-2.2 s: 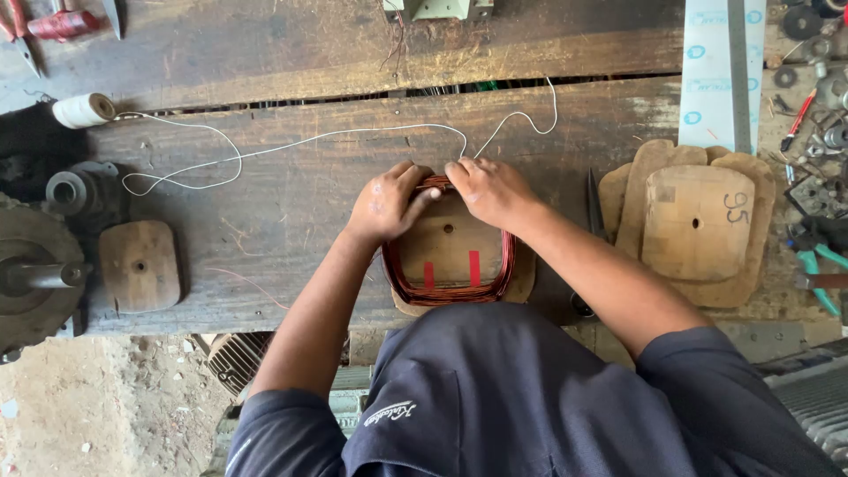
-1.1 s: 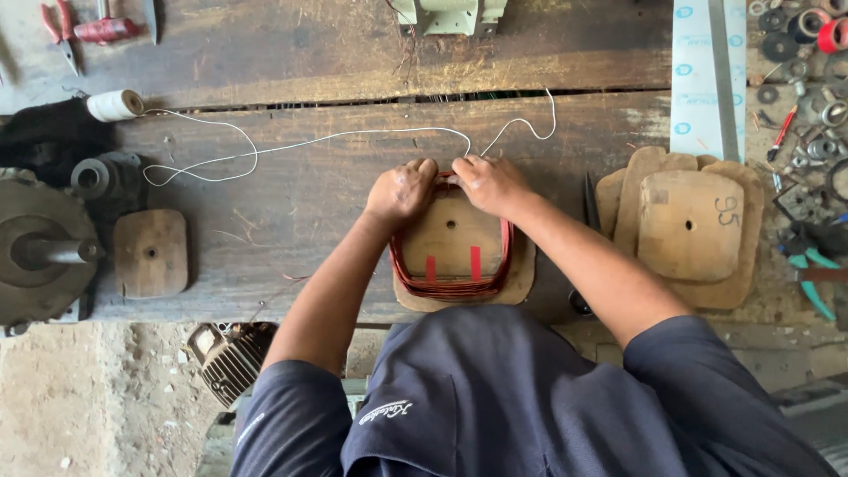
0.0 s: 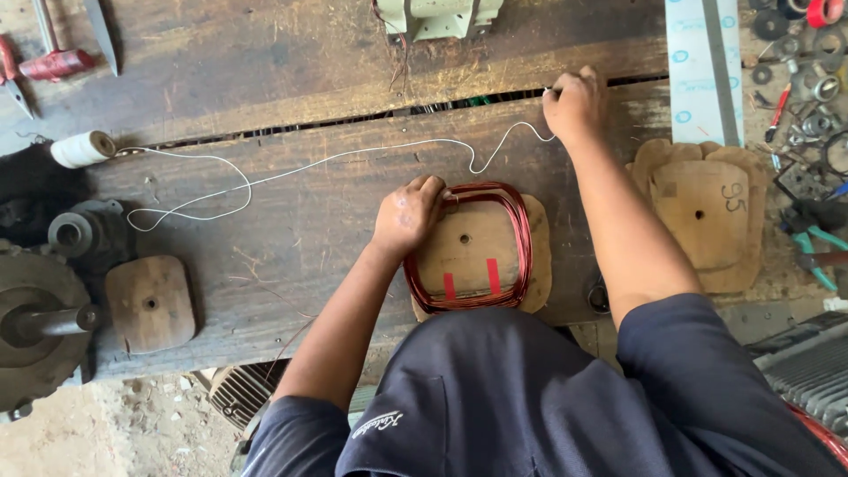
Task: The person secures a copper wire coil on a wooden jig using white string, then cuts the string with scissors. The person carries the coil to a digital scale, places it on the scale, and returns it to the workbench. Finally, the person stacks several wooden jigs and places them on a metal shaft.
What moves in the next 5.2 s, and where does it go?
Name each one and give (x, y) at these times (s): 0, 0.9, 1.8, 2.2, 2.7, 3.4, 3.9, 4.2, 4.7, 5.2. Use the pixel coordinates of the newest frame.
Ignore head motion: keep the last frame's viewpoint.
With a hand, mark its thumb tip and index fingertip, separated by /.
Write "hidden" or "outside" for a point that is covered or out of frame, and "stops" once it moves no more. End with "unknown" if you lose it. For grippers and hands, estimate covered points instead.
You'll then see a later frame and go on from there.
left hand: (447, 193)/(439, 191) (448, 198)/(442, 193) (432, 194)/(440, 187) (434, 193)/(439, 186) (437, 194)/(439, 184) (434, 192)/(442, 178) (459, 189)/(458, 184) (456, 176)/(460, 175) (436, 136)/(446, 141) (443, 130)/(452, 136)
right hand: (542, 86)/(553, 85) (474, 182)/(449, 178) (466, 206)/(454, 210) (461, 189)/(456, 194) (453, 182)/(451, 184) (461, 171)/(453, 167) (463, 174)/(457, 171) (469, 164)/(468, 163) (480, 186)/(466, 175) (474, 184)/(469, 172)

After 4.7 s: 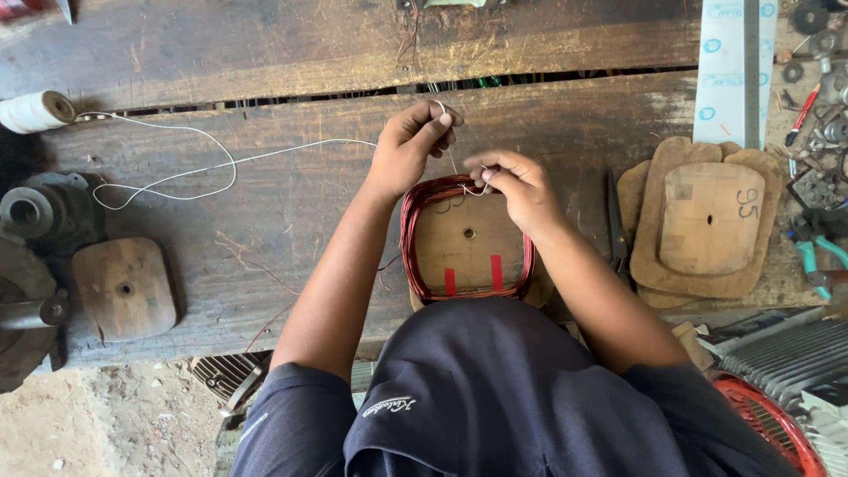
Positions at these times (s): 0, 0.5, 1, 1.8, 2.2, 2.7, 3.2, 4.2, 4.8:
left hand: (444, 118)/(454, 124) (453, 113)/(462, 120) (485, 116)/(495, 118) (462, 170)/(462, 154) (461, 161)/(461, 153) (456, 164)/(458, 159) (456, 159)/(448, 159) (463, 154)/(462, 145) (464, 151)/(469, 152)
right hand: (487, 174)/(472, 162) (479, 172)/(475, 158) (474, 159)/(475, 150) (477, 163)/(475, 155) (482, 162)/(480, 156) (474, 166)/(475, 161) (467, 168)/(467, 168) (466, 195)/(466, 194) (465, 201)/(464, 204)

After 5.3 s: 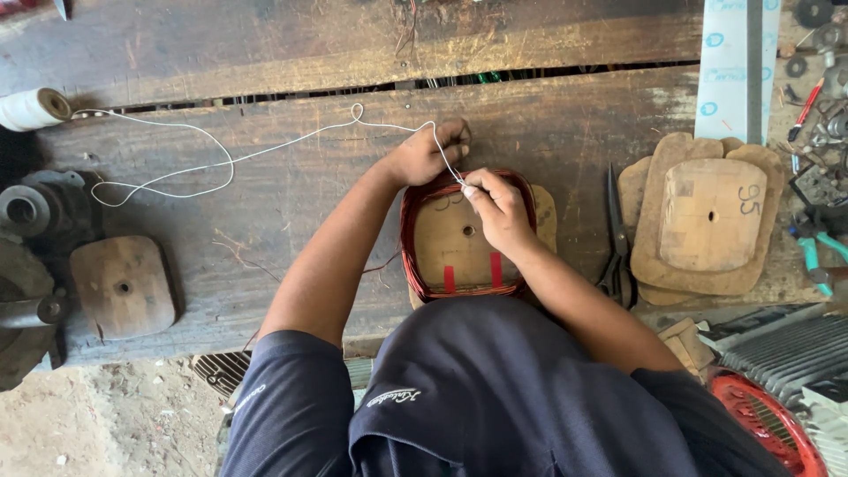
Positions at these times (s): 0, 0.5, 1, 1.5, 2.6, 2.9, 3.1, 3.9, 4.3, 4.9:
left hand: (462, 152)/(461, 146) (460, 148)/(460, 142) (453, 152)/(456, 149) (460, 154)/(462, 154) (456, 151)/(458, 154) (449, 161)/(452, 156) (453, 160)/(454, 154) (453, 171)/(455, 138) (456, 167)/(443, 152) (450, 156)/(451, 158)
right hand: (468, 189)/(465, 189) (470, 190)/(468, 192) (495, 176)/(493, 173) (488, 178)/(481, 177) (492, 166)/(484, 165) (477, 178)/(470, 177) (479, 184)/(470, 183) (476, 137)/(465, 121) (457, 139)/(441, 121) (462, 173)/(473, 160)

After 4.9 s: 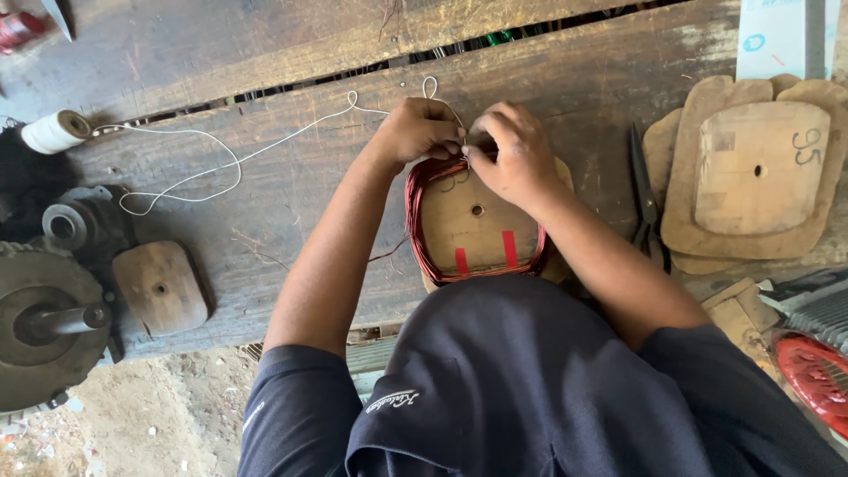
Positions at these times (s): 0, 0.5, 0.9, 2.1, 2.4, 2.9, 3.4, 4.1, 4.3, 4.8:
left hand: (457, 131)/(459, 133) (452, 106)/(458, 127) (463, 112)/(464, 125) (456, 139)/(453, 131) (455, 138)/(446, 130) (455, 137)/(447, 128) (461, 139)/(451, 128) (462, 140)/(464, 121) (467, 126)/(467, 124) (453, 116)/(448, 115)
right hand: (469, 149)/(479, 134) (465, 145)/(470, 132) (467, 148)/(458, 138) (467, 145)/(477, 131) (469, 146)/(477, 134) (471, 145)/(472, 136) (468, 149)/(476, 138) (483, 144)/(486, 135) (479, 143)/(481, 136) (481, 169)/(487, 163)

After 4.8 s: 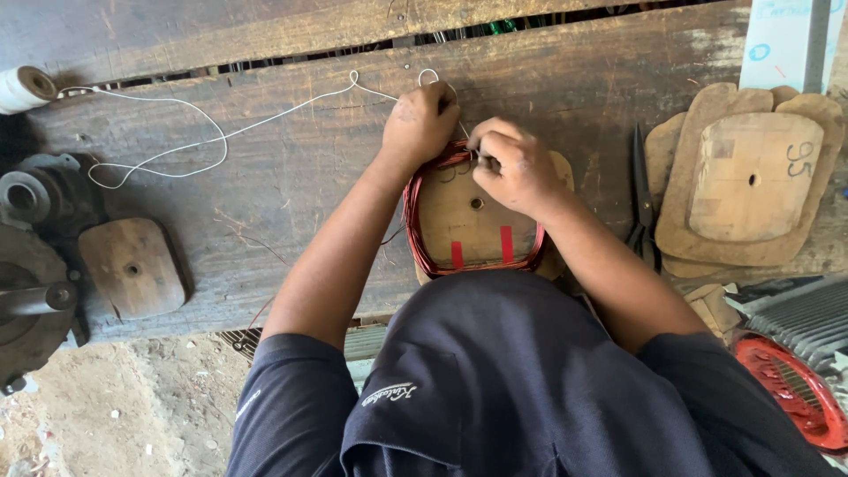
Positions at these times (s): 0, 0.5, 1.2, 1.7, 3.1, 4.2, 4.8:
white string: (272, 119) (272, 118) (269, 118) (258, 117) (289, 104) (271, 114) (271, 113)
black-handled scissors: (644, 209) (644, 209) (644, 209) (644, 209) (633, 202) (470, 195) (464, 183)
left hand: (453, 104)/(448, 102) (469, 112)/(466, 107) (466, 85)/(470, 83) (500, 37)/(494, 36) (440, 105)/(428, 103) (444, 115)/(437, 113) (441, 121)/(436, 119)
right hand: (482, 161)/(488, 155) (479, 148)/(486, 145) (489, 138)/(486, 138) (479, 107)/(488, 104) (599, 249)/(624, 239) (516, 217)/(467, 242) (505, 201)/(460, 224)

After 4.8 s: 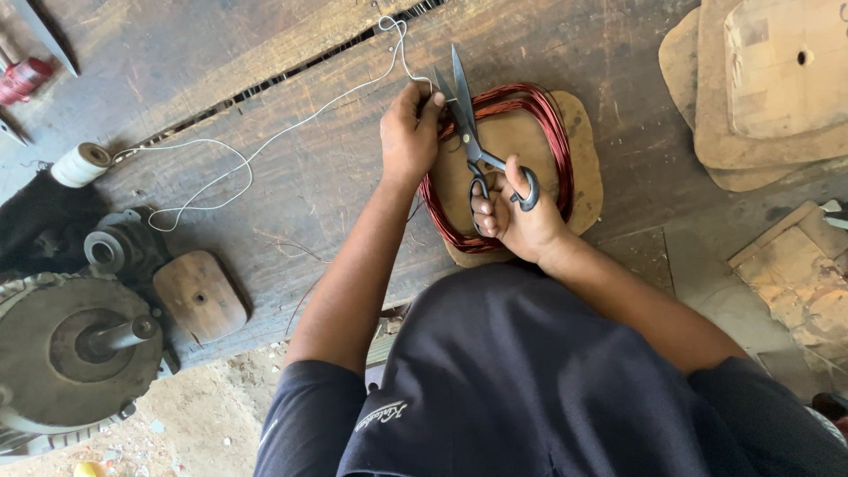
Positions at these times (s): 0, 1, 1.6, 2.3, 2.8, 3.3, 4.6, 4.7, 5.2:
copper wire coil: (496, 168) (496, 168) (496, 168) (487, 170) (489, 175) (489, 195) (471, 213) (471, 214) (485, 212)
black-handled scissors: (473, 148) (646, 138) stops
wooden jig with red tape strips: (501, 151) (501, 151) (501, 151) (501, 151) (501, 151) (491, 174) (481, 163) stops
left hand: (439, 95)/(434, 95) (442, 182)/(432, 181) (385, 351)/(373, 344) (456, 220)/(421, 212) (453, 223)/(426, 217) (456, 236)/(427, 227) (440, 268)/(412, 250) (442, 267)/(408, 253) (453, 274)/(450, 262)
right hand: (520, 157)/(481, 192) (479, 167)/(444, 130) outside (505, 105)/(492, 68) (501, 98)/(493, 73) (514, 138)/(473, 119) (470, 138)/(441, 133) (470, 138)/(443, 134) (486, 137)/(456, 134)

